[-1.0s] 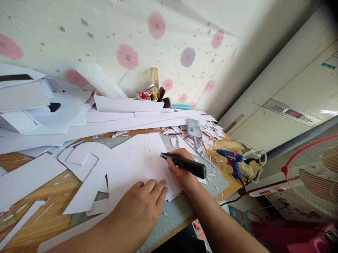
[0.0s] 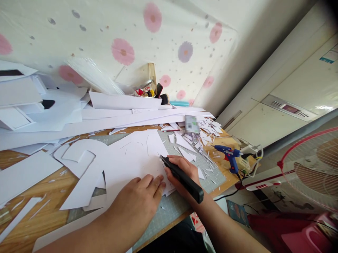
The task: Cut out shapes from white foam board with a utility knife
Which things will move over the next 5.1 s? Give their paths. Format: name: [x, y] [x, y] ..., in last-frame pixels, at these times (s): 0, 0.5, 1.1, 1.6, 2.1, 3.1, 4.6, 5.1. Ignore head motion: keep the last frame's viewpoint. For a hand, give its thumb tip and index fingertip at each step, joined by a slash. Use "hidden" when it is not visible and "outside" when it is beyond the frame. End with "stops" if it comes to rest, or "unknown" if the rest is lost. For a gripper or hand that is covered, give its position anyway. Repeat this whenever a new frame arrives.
black utility knife: [183, 179] [187, 184] [191, 192] [194, 200] [199, 211] [207, 243] [177, 153] [175, 156]
left hand: [156, 195]/[164, 184] [149, 194]/[163, 184] [147, 192]/[162, 184] [146, 191]/[162, 182] [145, 192]/[162, 182] [144, 186]/[159, 177] [158, 192]/[161, 181] [156, 192]/[162, 181]
right hand: [168, 169]/[168, 163] [170, 173]/[171, 167] [173, 180]/[173, 174] [176, 186]/[176, 179] [180, 193]/[179, 188] [186, 216]/[187, 206] [162, 149]/[163, 147] [161, 151]/[162, 149]

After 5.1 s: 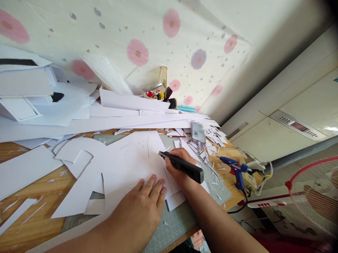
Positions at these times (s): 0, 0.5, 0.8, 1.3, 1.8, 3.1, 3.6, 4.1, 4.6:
black utility knife: [183, 166] [182, 169] [184, 175] [192, 194] [205, 225] [179, 232] [271, 196] [212, 160] [200, 150]
white foam board sheet with pencil outlines: [132, 168] [132, 168] [132, 168] [132, 168] [132, 168] [132, 168] [145, 194] [144, 183] [131, 179]
left hand: [160, 203]/[166, 191] [157, 202]/[164, 190] [154, 201]/[164, 190] [147, 199]/[163, 189] [149, 197]/[164, 187] [143, 199]/[156, 190] [153, 248]/[164, 240] outside/[184, 220] [148, 232]/[166, 208]
right hand: [168, 158]/[169, 156] [168, 161]/[169, 160] [170, 165]/[171, 165] [175, 179]/[176, 179] [184, 202]/[186, 199] [179, 212]/[182, 214] [257, 193]/[233, 184] [202, 159]/[193, 151] [179, 148]/[181, 147]

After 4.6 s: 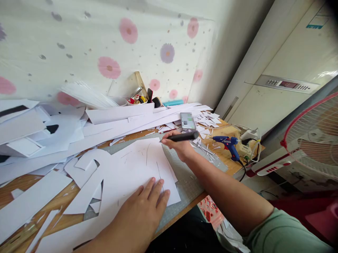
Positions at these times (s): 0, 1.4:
black utility knife: [181, 137] [156, 137]
right hand: [161, 141]/[165, 139] [152, 148]/[153, 145]

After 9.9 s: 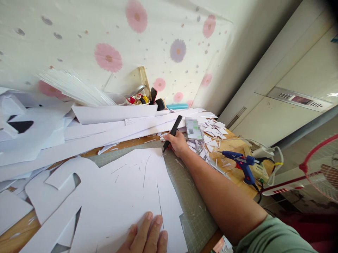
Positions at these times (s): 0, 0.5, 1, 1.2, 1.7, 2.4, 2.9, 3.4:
black utility knife: [173, 132] [183, 128] [194, 148] [191, 157] [187, 160] [169, 148] [166, 148] [156, 147]
right hand: [164, 136]/[167, 137] [170, 127]/[175, 131] [172, 147]/[180, 148] [172, 154]/[176, 151] [168, 158]/[174, 155] [160, 151]/[162, 151] [158, 157]/[160, 156] [148, 165]/[153, 159]

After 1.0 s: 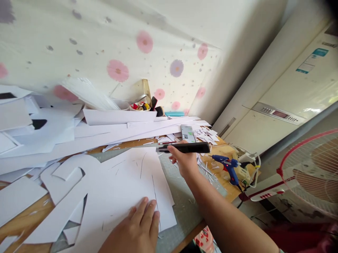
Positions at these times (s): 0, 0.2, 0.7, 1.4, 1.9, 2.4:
black utility knife: [186, 148] [183, 156] [179, 158] [165, 147] [162, 148] [154, 147]
left hand: [138, 233]/[157, 214] [146, 231]/[158, 213] [160, 233]/[159, 214] [155, 237]/[162, 215] [155, 232]/[168, 204] [155, 234]/[161, 215]
right hand: [167, 147]/[174, 148] [167, 153]/[171, 151] [164, 155]/[169, 154] [158, 150]/[159, 150] [156, 155]/[157, 154] [147, 161]/[151, 158]

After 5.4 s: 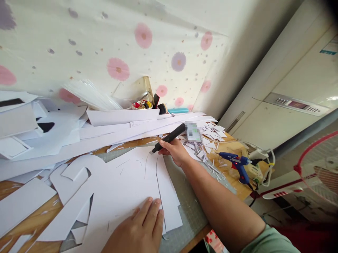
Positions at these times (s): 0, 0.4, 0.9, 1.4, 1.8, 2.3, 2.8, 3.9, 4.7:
black utility knife: [170, 138] [167, 141] [180, 133] [165, 144] [151, 152] [172, 138] [184, 151] [158, 168] [154, 165]
white foam board sheet with pencil outlines: [124, 191] [125, 188] [128, 187] [127, 182] [123, 184] [118, 193] [110, 155] [79, 135] [88, 139]
left hand: [145, 230]/[163, 211] [143, 235]/[168, 213] [135, 244]/[146, 198] [122, 213]/[120, 191] [116, 228]/[110, 192] [98, 245]/[85, 203] [94, 207]/[80, 177] [90, 160]/[82, 160] [94, 165]/[90, 169]
right hand: [158, 141]/[161, 143] [157, 146]/[158, 150] [168, 134]/[169, 139] [165, 141]/[163, 132] [156, 151]/[157, 144] [169, 142]/[170, 135] [172, 151]/[166, 142] [156, 176]/[152, 145] [146, 174]/[144, 166]

